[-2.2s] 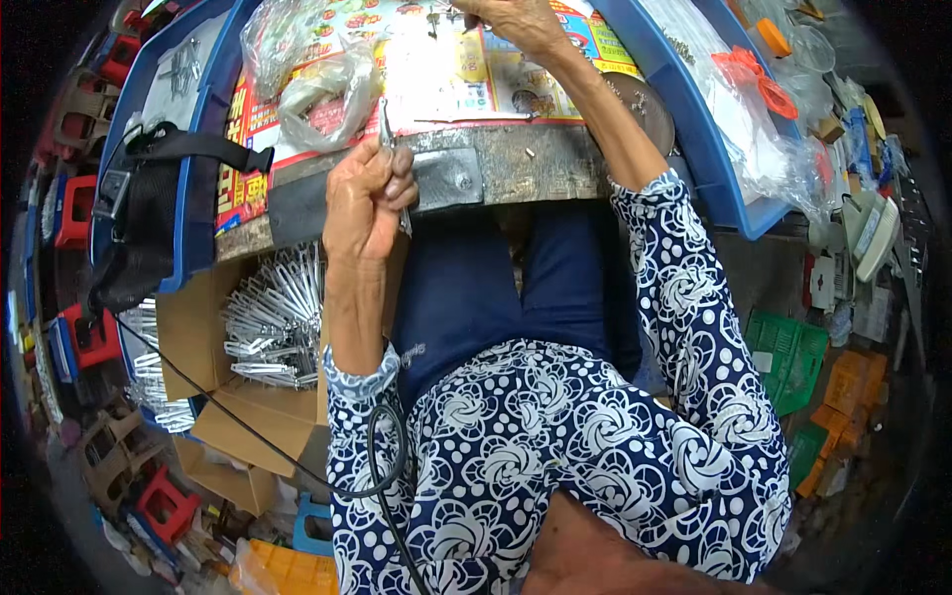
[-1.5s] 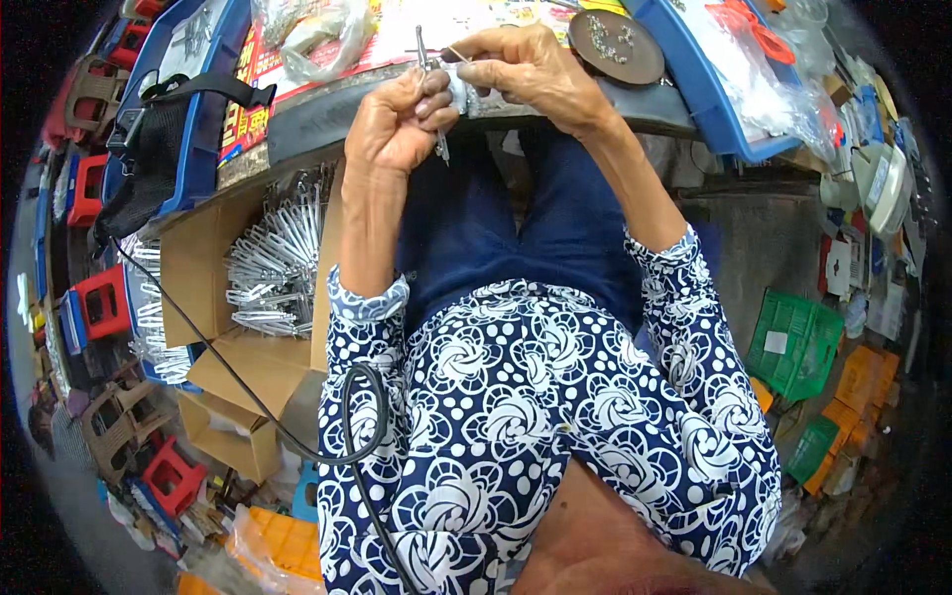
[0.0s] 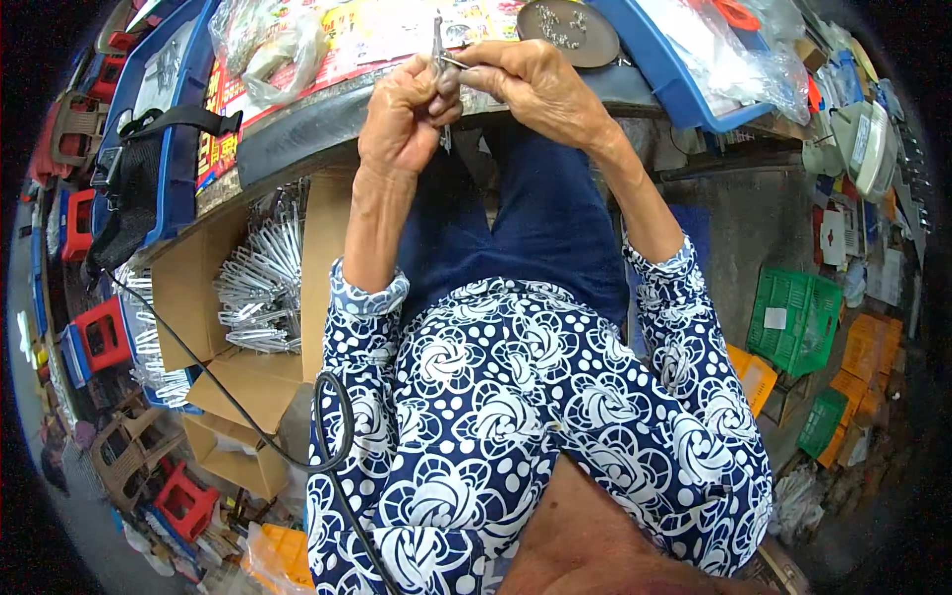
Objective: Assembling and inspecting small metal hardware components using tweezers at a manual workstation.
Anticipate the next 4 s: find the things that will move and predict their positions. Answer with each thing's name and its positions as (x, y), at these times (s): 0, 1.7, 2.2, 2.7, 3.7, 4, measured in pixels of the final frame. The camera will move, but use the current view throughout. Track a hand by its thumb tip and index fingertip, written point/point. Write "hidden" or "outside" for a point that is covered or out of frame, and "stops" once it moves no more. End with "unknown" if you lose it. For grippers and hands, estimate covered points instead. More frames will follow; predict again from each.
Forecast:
long silver metal compass body: (442, 77) (393, 100) (370, 100) (360, 104) (446, 98) (443, 103)
thin metal pin: (457, 62) (386, 61) hidden hidden hidden hidden
left hand: (436, 70)/(443, 65) (386, 85)/(394, 79) (356, 80)/(364, 70) (341, 85)/(349, 76) (443, 108)/(445, 101) (441, 108)/(444, 102)

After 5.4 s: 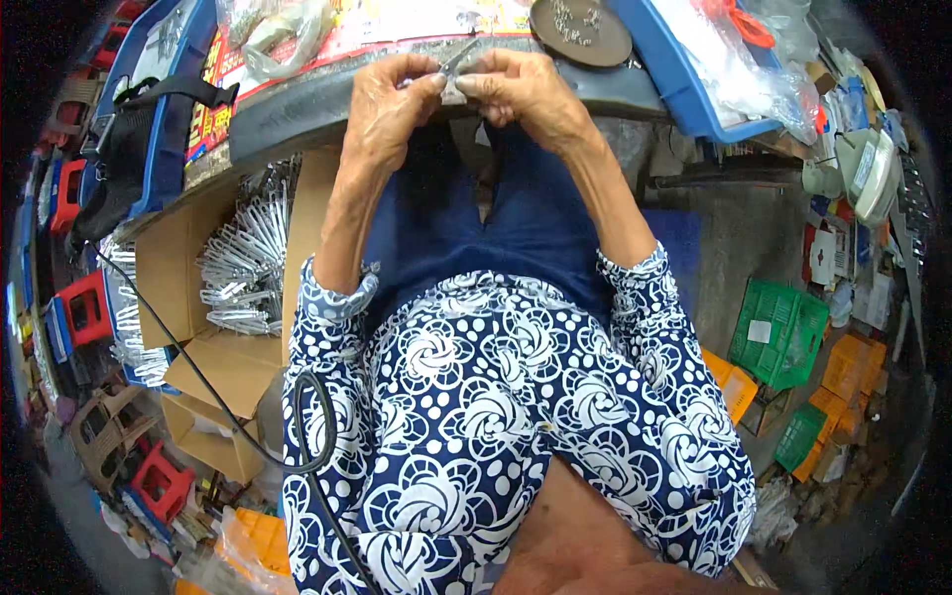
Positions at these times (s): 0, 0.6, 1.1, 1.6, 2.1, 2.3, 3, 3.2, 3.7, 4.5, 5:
long silver metal compass body: (445, 71) (464, 67) (458, 76) (458, 78) (454, 84) (451, 84) (420, 93) (419, 92) (418, 94) (431, 103) (439, 109)
thin metal pin: hidden hidden hidden hidden hidden hidden hidden hidden hidden (468, 85) (505, 86)
left hand: (443, 80)/(446, 78) (460, 74)/(464, 69) (454, 83)/(457, 76) (451, 87)/(455, 77) (452, 88)/(455, 80) (448, 90)/(451, 82) (419, 99)/(421, 91) (418, 99)/(419, 89) (415, 95)/(415, 87) (435, 85)/(434, 85) (435, 100)/(431, 95)
right hand: (468, 79)/(465, 91) (488, 72)/(481, 93) (474, 95)/(474, 98) (468, 99)/(471, 103) (470, 95)/(467, 105) (467, 97)/(467, 107) (437, 107)/(445, 114) (436, 106)/(443, 113) (426, 106)/(434, 103) (450, 90)/(451, 74) (482, 93)/(477, 92)

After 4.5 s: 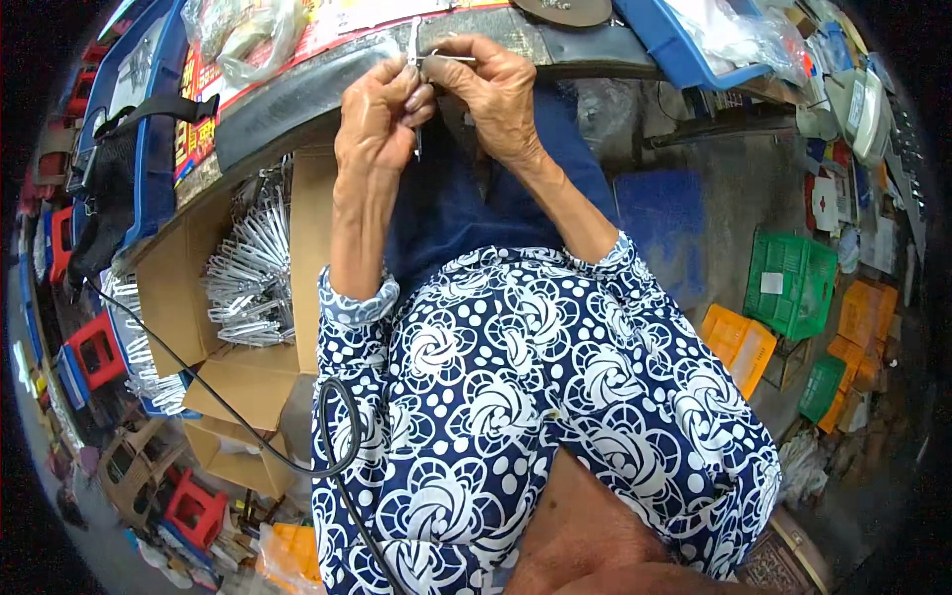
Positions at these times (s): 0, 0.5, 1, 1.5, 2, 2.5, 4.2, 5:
long silver metal compass body: (415, 82) (425, 87) (432, 90) (440, 92) (442, 81) (449, 81) (399, 57) (360, 42)
thin metal pin: (451, 58) (490, 52) (449, 67) (458, 73) (464, 74) (472, 77) (424, 54) (401, 36)
left hand: (417, 64)/(416, 64) (420, 78)/(415, 74) (419, 78)/(420, 75) (434, 79)/(442, 75) (446, 79)/(447, 70) (455, 81)/(452, 70) (398, 49)/(403, 54) (361, 40)/(362, 33)
right hand: (433, 65)/(432, 50) (468, 62)/(462, 62) (454, 82)/(448, 75) (463, 88)/(456, 76) (472, 90)/(466, 82) (480, 89)/(474, 86) (448, 57)/(442, 55) (424, 39)/(414, 44)

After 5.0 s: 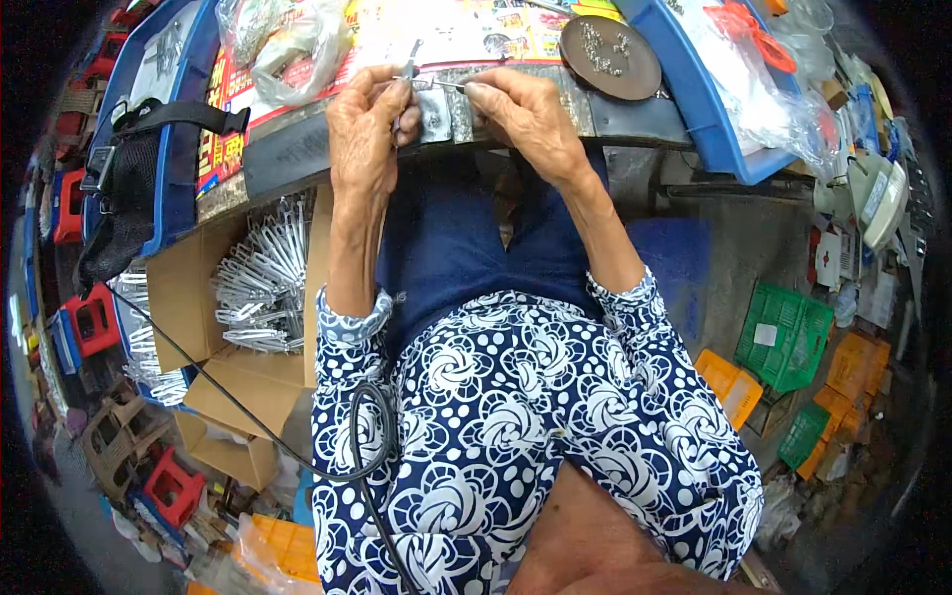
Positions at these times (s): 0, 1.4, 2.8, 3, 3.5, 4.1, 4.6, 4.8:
long silver metal compass body: (406, 83) (469, 90) (496, 111) (496, 110) (405, 89) (399, 82) (394, 86) (385, 88)
thin metal pin: (449, 85) (503, 76) (488, 100) (488, 97) hidden hidden hidden hidden
left hand: (407, 83)/(409, 72) (471, 84)/(471, 74) (498, 117)/(497, 95) (494, 113)/(496, 92) (399, 71)/(402, 40) (395, 66)/(392, 39) (386, 61)/(379, 51) (378, 66)/(377, 53)
right hand: (473, 93)/(461, 93) (534, 89)/(527, 75) (509, 107)/(499, 116) (514, 105)/(503, 112) (533, 143)/(517, 145) (509, 158)/(505, 151) (686, 78)/(675, 72) (714, 20)/(707, 29)

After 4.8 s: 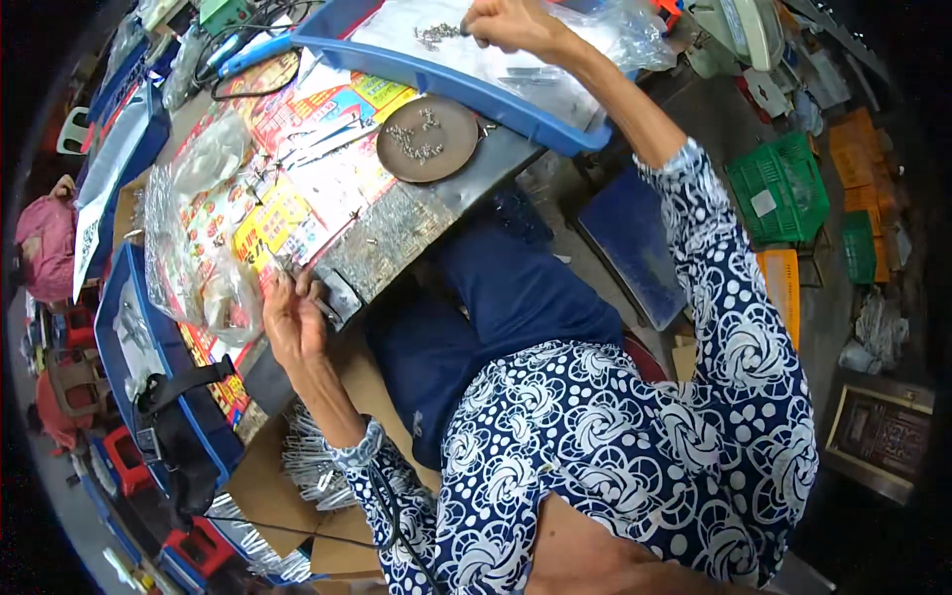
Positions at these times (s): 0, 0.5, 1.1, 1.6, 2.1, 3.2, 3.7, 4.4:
long silver metal compass body: (302, 289) (313, 285) (326, 244) (331, 246) (340, 226) (342, 211) (341, 222) (365, 248)
thin metal pin: hidden hidden (326, 248) (328, 250) (353, 223) (346, 199) hidden hidden
tiny metal screw: hidden hidden hidden hidden hidden (479, 316) (473, 340) (470, 382)
left hand: (286, 278)/(279, 267) (298, 275)/(291, 261) (331, 256)/(318, 237) (333, 255)/(325, 235) (342, 233)/(340, 214) (337, 213)/(328, 195) (328, 224)/(320, 207) (329, 243)/(316, 222)
right hand: (475, 28)/(480, 39) (451, 38)/(456, 36) (441, 48)/(443, 42) (437, 39)/(447, 41) outside/(425, 3) (483, 316)/(483, 312) (483, 343)/(481, 339) (481, 382)/(477, 377)

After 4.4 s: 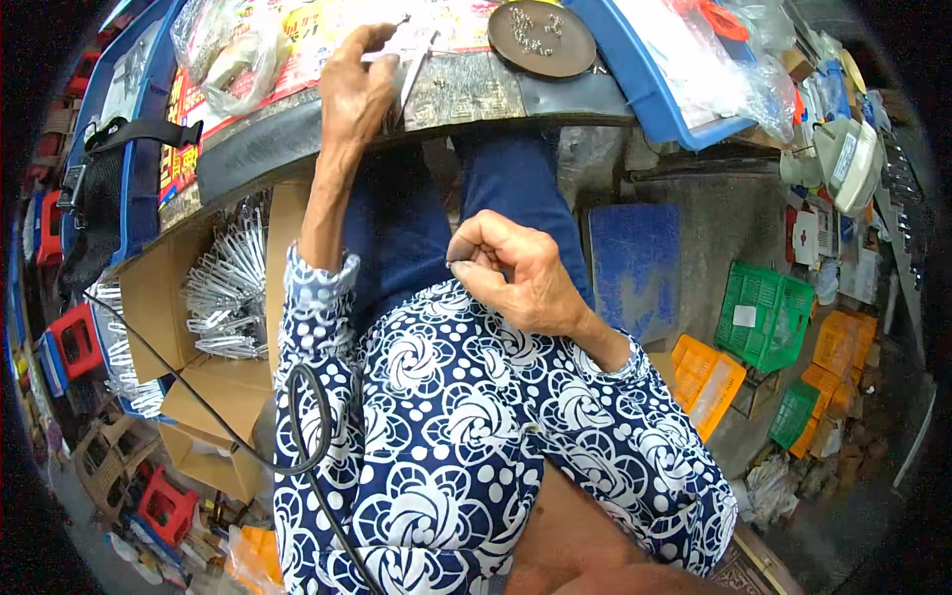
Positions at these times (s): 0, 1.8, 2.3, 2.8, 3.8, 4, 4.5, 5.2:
tiny metal screw: (449, 265) hidden (642, 531) (452, 535) (412, 440) (411, 425) (393, 420) (471, 438)
right hand: (461, 272)/(460, 264) (669, 505)/(698, 504) (649, 518)/(664, 529) (467, 523)/(461, 532) (431, 443)/(425, 431) (427, 426)/(421, 416) (413, 426)/(402, 412) (490, 440)/(489, 428)

